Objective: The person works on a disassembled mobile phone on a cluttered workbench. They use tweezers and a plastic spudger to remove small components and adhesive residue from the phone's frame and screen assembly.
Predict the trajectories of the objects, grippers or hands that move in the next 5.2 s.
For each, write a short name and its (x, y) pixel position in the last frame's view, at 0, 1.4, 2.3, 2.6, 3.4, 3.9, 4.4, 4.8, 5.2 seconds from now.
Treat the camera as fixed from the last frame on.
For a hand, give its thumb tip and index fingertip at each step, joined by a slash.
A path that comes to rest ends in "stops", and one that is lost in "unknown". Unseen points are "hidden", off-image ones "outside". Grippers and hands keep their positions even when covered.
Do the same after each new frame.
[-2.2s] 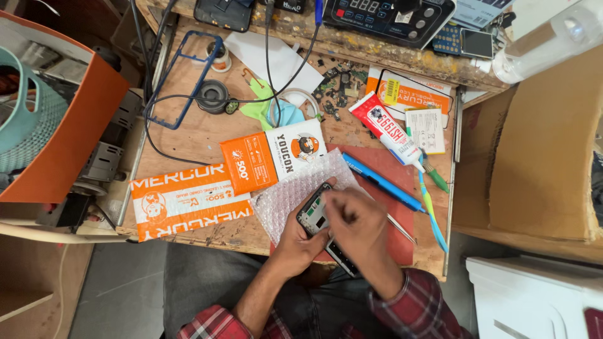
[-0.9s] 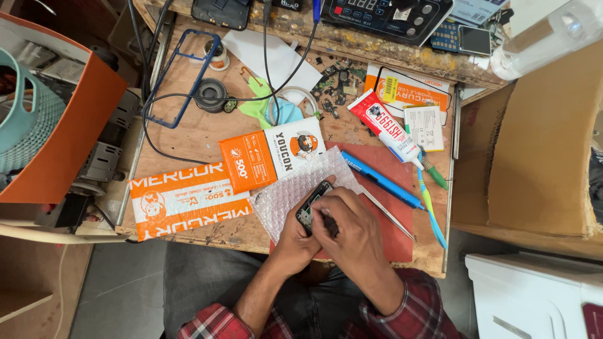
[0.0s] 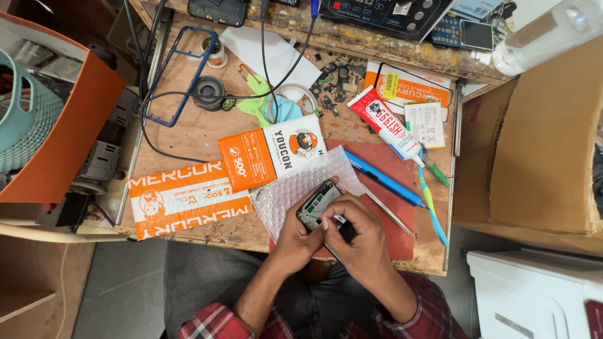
right hand: (325, 222)/(327, 216) (388, 196)/(384, 189) (334, 191)/(336, 187) stops

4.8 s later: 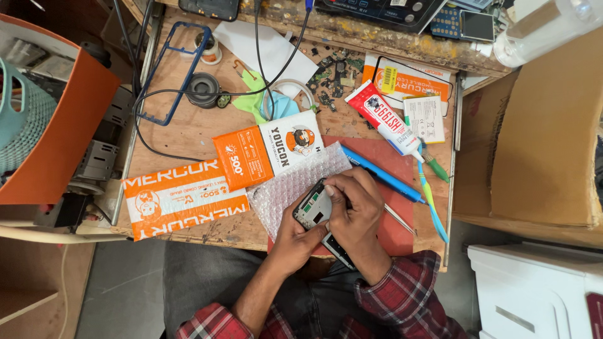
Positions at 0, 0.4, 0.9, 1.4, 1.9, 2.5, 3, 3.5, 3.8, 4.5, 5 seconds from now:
right hand: (330, 183)/(330, 181) (329, 184)/(330, 182) (329, 184)/(329, 182) (340, 194)/(333, 182) (321, 195)/(326, 189) (318, 226)/(323, 217) (411, 215)/(411, 212) (475, 207)/(467, 201) (465, 208)/(474, 193) (335, 197)/(333, 182) (331, 190)/(330, 186)

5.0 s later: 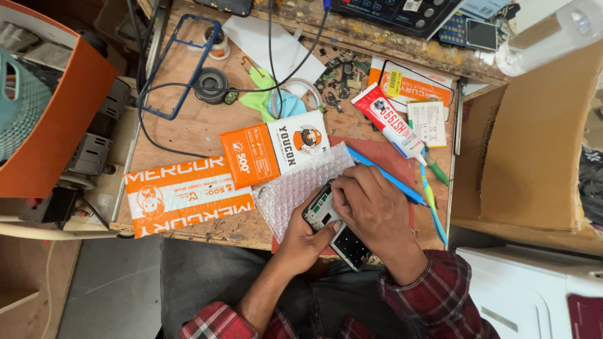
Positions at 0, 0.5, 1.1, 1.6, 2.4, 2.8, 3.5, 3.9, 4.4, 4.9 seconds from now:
right hand: (338, 187)/(339, 183) (368, 186)/(361, 178) (345, 196)/(342, 186) (345, 197)/(342, 189) (339, 192)/(337, 184) (351, 190)/(354, 186) (411, 187)/(403, 189) (390, 187)/(381, 178) (363, 193)/(361, 182) (340, 185)/(345, 180)

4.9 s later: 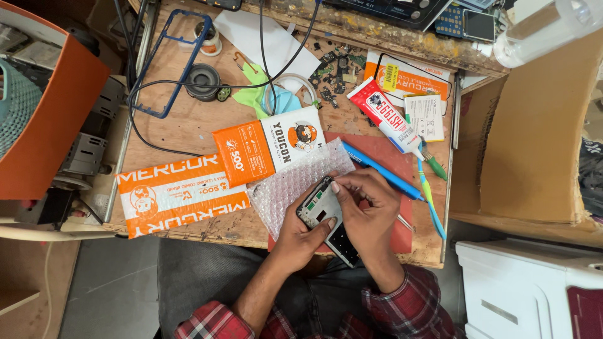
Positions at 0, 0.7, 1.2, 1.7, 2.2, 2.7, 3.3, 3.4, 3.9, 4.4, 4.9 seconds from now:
disassembled phone frame: (335, 221) (335, 221) (336, 221) (334, 222) (334, 221) (328, 208) (336, 213) (336, 212) (337, 214) (340, 217) (343, 218)
left hand: (333, 224)/(332, 179) (333, 224)/(331, 181) (334, 223)/(332, 184) (332, 226)/(334, 184) (332, 222)/(329, 179) (318, 218)/(313, 174) (290, 187)/(318, 172) (290, 191)/(315, 171) (289, 191)/(321, 172) (291, 194)/(322, 172) (296, 198)/(325, 171)
right hand: (335, 183)/(339, 178) (338, 185)/(331, 178) (343, 180)/(340, 173) (325, 198)/(322, 188) (340, 185)/(337, 175) (338, 172)/(338, 164) (331, 174)/(333, 168) (333, 174)/(334, 168) (341, 171)/(344, 169) (339, 179)/(338, 168) (336, 176)/(337, 170)

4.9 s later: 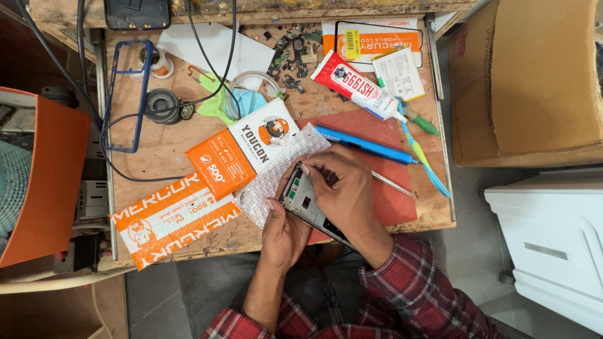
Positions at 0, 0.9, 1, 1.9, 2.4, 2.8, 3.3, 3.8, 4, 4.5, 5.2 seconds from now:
left hand: (268, 200)/(300, 163) (268, 199)/(298, 162) (269, 200)/(300, 162) (265, 202)/(302, 164) (251, 193)/(298, 162) stops
right hand: (308, 166)/(307, 160) (301, 184)/(300, 180) (300, 186)/(299, 182) (300, 188)/(300, 183) (298, 192)/(300, 185) (286, 202)/(281, 195) (286, 207)/(281, 201) (286, 204)/(284, 196) (283, 206)/(282, 199) (291, 203)/(283, 201) (297, 196)/(285, 195)

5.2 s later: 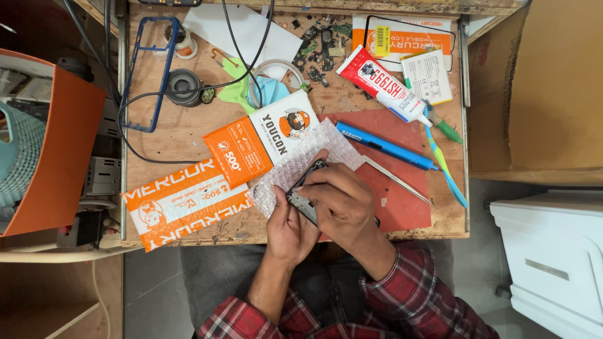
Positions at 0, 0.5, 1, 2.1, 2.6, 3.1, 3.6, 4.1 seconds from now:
disassembled phone frame: (331, 205) (335, 207) (335, 208) (333, 228) (334, 223) (334, 205) stops
left hand: (272, 184)/(313, 158) (280, 185)/(321, 165) (283, 186)/(321, 167) (263, 185)/(323, 159) (261, 189)/(319, 158) (334, 209)/(312, 159) stops
right hand: (315, 192)/(304, 190) (318, 193)/(311, 191) (315, 194)/(311, 190) (387, 148)/(390, 135) (362, 160)/(354, 148) (326, 168)/(320, 161) (320, 164)/(324, 151) (316, 167)/(321, 161)

